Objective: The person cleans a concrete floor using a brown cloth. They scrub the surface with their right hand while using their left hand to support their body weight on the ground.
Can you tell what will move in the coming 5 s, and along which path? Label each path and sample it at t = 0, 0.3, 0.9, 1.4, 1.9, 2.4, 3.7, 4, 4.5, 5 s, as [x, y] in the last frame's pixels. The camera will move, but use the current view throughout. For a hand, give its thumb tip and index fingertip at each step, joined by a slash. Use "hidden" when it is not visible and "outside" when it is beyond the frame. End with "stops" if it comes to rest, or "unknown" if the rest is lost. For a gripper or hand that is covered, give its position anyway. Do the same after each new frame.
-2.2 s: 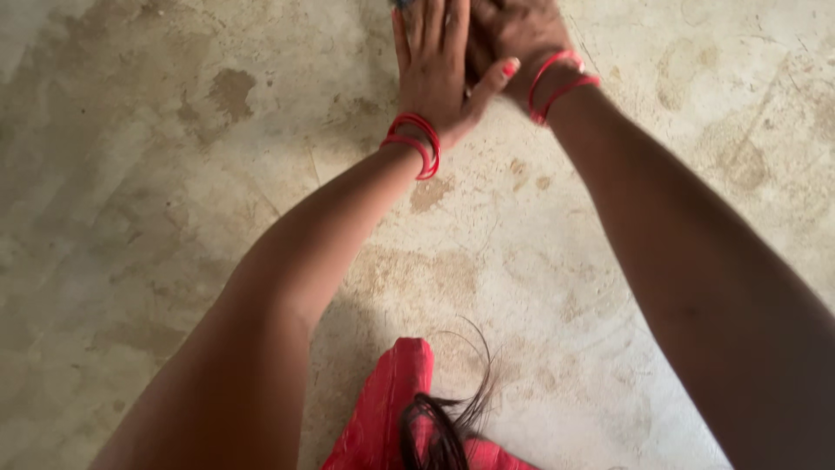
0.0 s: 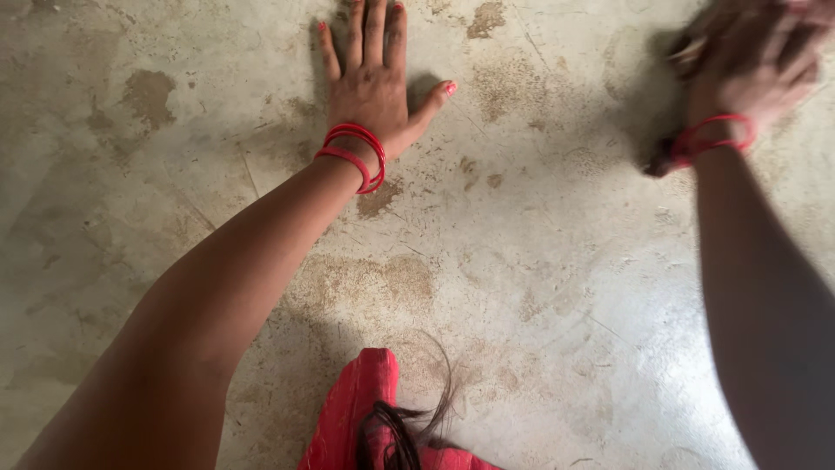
brown cloth: [731, 46] [552, 105] [508, 69] outside [783, 276] [452, 228] [658, 206] outside outside outside
left hand: [450, 78]/outside [458, 62]/[412, 4] [526, 67]/[498, 14] [583, 97]/[561, 28] unknown
right hand: [744, 5]/outside [529, 141]/[563, 93] [493, 78]/[515, 15] outside [745, 275]/[834, 278] [441, 271]/[466, 219] [607, 235]/[666, 203] [810, 396]/outside outside outside

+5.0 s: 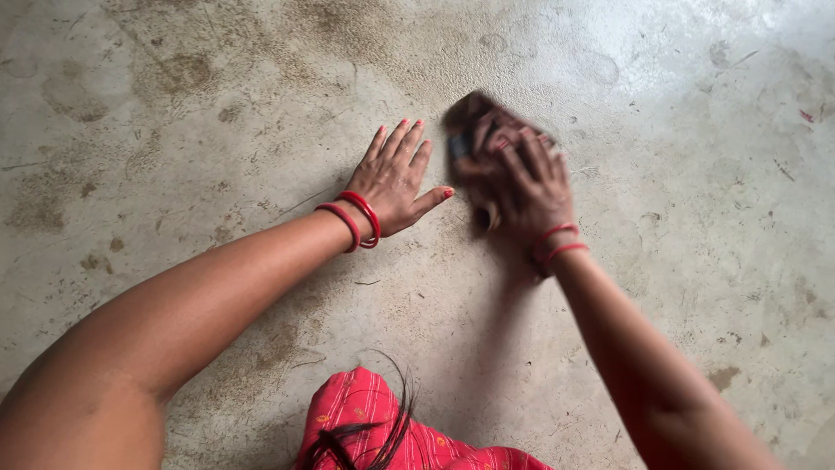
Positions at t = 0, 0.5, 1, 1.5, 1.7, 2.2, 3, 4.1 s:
brown cloth: [493, 154] [583, 118] [596, 116] [658, 124] [776, 154] [797, 132] [652, 172] [743, 261]
left hand: [450, 192]/[424, 138] [520, 142]/[487, 90] [529, 151]/[501, 111] [540, 166]/[513, 122] [547, 158]/[509, 115] [555, 156]/[508, 121] [544, 165]/[500, 130] [692, 277]/[673, 235]
right hand: [496, 189]/[504, 144] [563, 152]/[592, 112] [566, 154]/[601, 110] [646, 158]/[668, 109] [753, 186]/[785, 145] [775, 140]/[818, 125] [630, 202]/[652, 166] [713, 282]/[751, 256]

